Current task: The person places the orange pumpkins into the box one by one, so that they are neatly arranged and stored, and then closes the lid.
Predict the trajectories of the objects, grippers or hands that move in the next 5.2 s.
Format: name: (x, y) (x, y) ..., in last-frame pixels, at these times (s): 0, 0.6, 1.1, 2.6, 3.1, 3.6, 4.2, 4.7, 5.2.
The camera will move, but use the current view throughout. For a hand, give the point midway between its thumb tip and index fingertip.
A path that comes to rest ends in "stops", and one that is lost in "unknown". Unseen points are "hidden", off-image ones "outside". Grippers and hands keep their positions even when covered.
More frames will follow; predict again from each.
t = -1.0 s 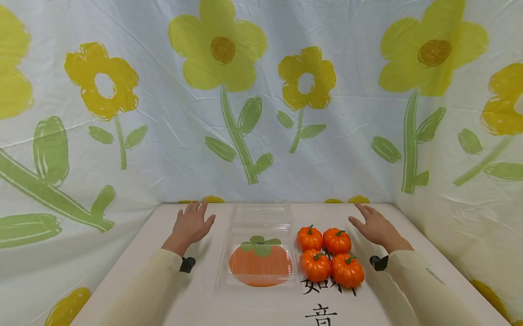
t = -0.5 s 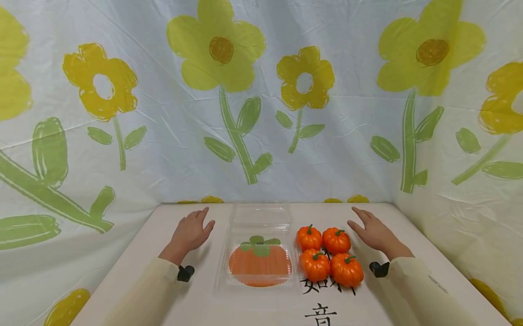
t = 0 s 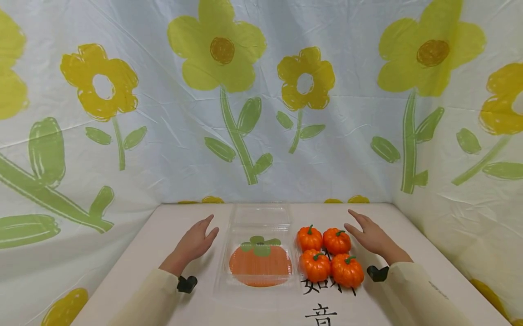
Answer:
small orange pumpkin: (337, 241) (337, 241) (337, 241) (339, 234) (329, 226) (315, 224) (296, 229) (281, 236) (270, 244)
left hand: (215, 223) (224, 235) (229, 240) (230, 242) unknown
right hand: (348, 219) (343, 226) (341, 232) (342, 231) (335, 224) (321, 222) (300, 225) (285, 234) (274, 239)

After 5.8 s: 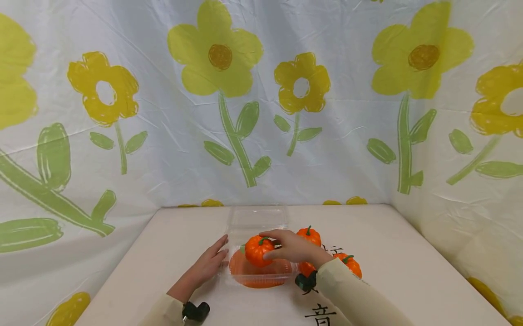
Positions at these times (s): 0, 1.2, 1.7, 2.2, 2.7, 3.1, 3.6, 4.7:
small orange pumpkin: (260, 251) (243, 261) stops
right hand: (262, 247) (243, 259) (242, 261) (242, 261) (251, 256) (256, 252) (279, 239) (324, 243)

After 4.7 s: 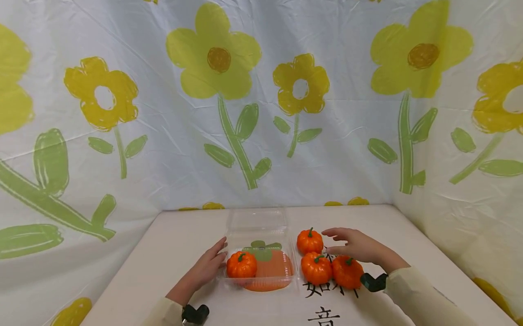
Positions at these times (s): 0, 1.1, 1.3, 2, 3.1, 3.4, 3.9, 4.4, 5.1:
small orange pumpkin: (347, 273) (347, 273) (347, 273) (348, 272) (343, 260) (339, 257) (328, 250) (314, 247) (293, 247)
right hand: (326, 244) (344, 260) (345, 261) (349, 270) (343, 255) (338, 252) (330, 246) (314, 245) (292, 245)

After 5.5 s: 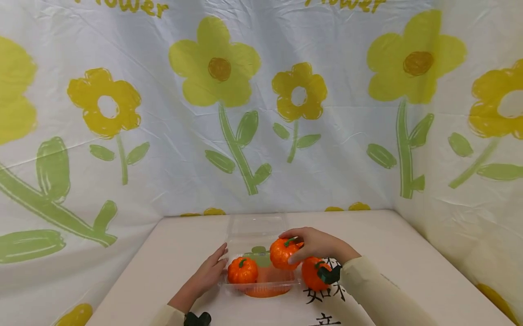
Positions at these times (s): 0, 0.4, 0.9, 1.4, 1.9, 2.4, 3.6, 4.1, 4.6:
small orange pumpkin: (285, 254) (280, 256) (276, 259) (277, 264) (277, 268) stops
right hand: (285, 252) (279, 254) (275, 257) (274, 264) (274, 267) (273, 270) (282, 257) (295, 254) (307, 259)

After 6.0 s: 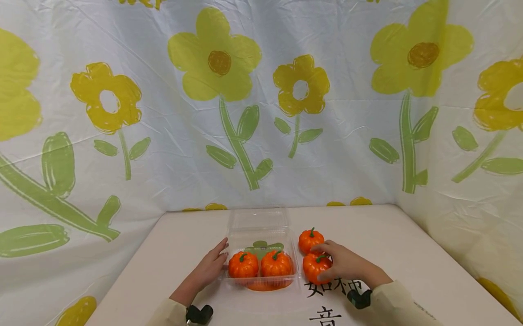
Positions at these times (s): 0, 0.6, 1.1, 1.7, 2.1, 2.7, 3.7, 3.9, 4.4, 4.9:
small orange pumpkin: (318, 268) (317, 269) (317, 264) (314, 254) (310, 246) (299, 236) (283, 228) (281, 229) (274, 230) (267, 230)
right hand: (314, 267) (316, 269) (317, 262) (315, 252) (310, 244) (299, 234) (284, 228) (281, 229) (275, 230) (267, 229)

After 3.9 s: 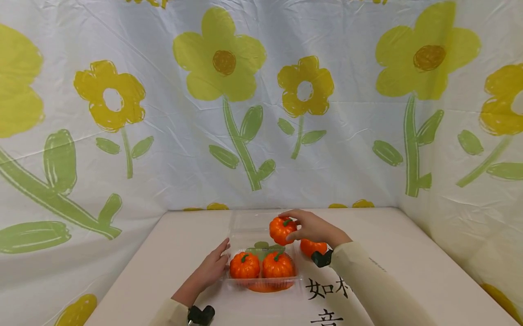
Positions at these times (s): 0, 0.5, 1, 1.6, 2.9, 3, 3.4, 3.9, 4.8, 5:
small orange pumpkin: (284, 230) (277, 231) (270, 231) (262, 235) (253, 240) (252, 240) (250, 241) (247, 242) (243, 246) (243, 246)
right hand: (283, 230) (277, 231) (270, 230) (262, 235) (254, 241) (253, 242) (252, 242) (248, 242) (243, 251) (243, 248)

